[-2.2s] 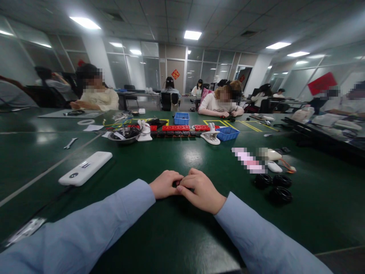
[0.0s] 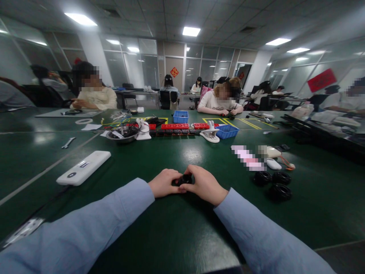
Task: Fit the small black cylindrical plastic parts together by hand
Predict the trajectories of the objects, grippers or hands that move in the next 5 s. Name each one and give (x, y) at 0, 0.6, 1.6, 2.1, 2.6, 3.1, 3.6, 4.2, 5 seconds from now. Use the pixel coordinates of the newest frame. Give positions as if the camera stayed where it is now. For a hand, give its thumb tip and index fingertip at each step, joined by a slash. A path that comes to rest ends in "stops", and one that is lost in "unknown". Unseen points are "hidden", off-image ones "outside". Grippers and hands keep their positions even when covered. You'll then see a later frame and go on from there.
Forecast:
black cylindrical plastic part assembly: (185, 180) (183, 180) (177, 183) (180, 180) (184, 181) stops
right hand: (181, 188)/(185, 177) (182, 182)/(183, 178) (177, 183)/(179, 192) (180, 180)/(184, 190) (187, 166)/(191, 176) (183, 177)/(184, 172) (181, 183)/(180, 178) stops

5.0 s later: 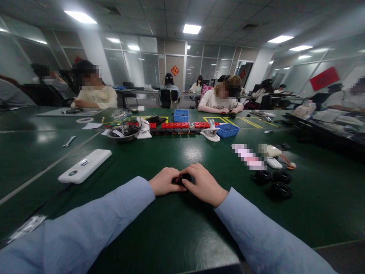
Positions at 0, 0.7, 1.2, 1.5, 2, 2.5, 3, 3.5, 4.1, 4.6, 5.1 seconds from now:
left hand: (186, 189)/(178, 184) (182, 188)/(178, 186) (185, 190)/(177, 185) (186, 191)/(180, 184) (184, 190)/(181, 181) stops
right hand: (184, 180)/(180, 177) (179, 187)/(180, 193) (184, 172)/(191, 181) (183, 172)/(188, 174) (183, 180)/(185, 176) (183, 181)/(185, 177) (183, 180)/(184, 177) (182, 180)/(184, 176) (177, 186)/(176, 179) (178, 182)/(185, 192) (185, 170)/(188, 175)

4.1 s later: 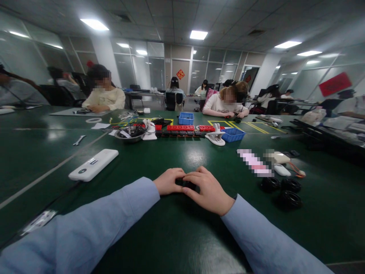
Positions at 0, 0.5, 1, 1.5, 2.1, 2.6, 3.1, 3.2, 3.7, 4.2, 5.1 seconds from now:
right hand: (183, 189)/(181, 182) (184, 185)/(190, 196) (190, 174)/(193, 179) (187, 184)/(186, 179) (188, 183)/(184, 180) (188, 185)/(186, 177) (188, 184)/(188, 179) (188, 185)/(188, 180) (186, 189)/(181, 184) (186, 185)/(193, 195) (189, 183)/(189, 179)

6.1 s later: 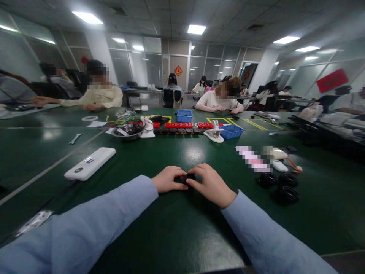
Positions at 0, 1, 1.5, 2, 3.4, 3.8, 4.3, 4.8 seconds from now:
right hand: (188, 180)/(187, 176) (186, 180)/(185, 176) (190, 179)/(183, 179) (182, 186)/(185, 194) (188, 181)/(186, 176) stops

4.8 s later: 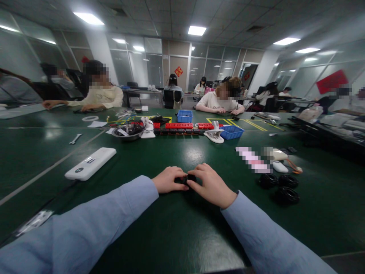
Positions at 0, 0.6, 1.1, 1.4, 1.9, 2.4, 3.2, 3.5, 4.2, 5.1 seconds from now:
black cylindrical plastic part assembly: (187, 180) (186, 179) (185, 181) (182, 181) (179, 181) (187, 179) stops
right hand: (188, 182)/(187, 176) (184, 182)/(185, 179) (189, 186)/(180, 181) (183, 187)/(180, 189) (189, 187)/(180, 190) (188, 178)/(197, 187) (189, 181)/(187, 174) (192, 183)/(186, 175) (189, 183)/(185, 176) (189, 179)/(184, 176)

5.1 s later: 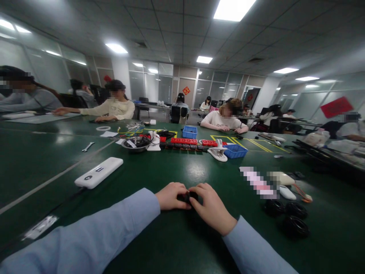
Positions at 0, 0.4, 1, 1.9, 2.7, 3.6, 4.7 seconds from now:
black cylindrical plastic part assembly: (189, 197) (189, 198) (182, 198) (191, 199) (199, 201) stops
left hand: (190, 209)/(187, 202) (190, 209)/(187, 202) (186, 207)/(185, 203) (190, 210)/(190, 200) (193, 205)/(204, 197) (193, 205)/(202, 197) (192, 205)/(201, 196)
right hand: (192, 198)/(187, 194) (193, 199)/(185, 195) (187, 210)/(183, 214) (200, 186)/(200, 198) (193, 212)/(191, 200) stops

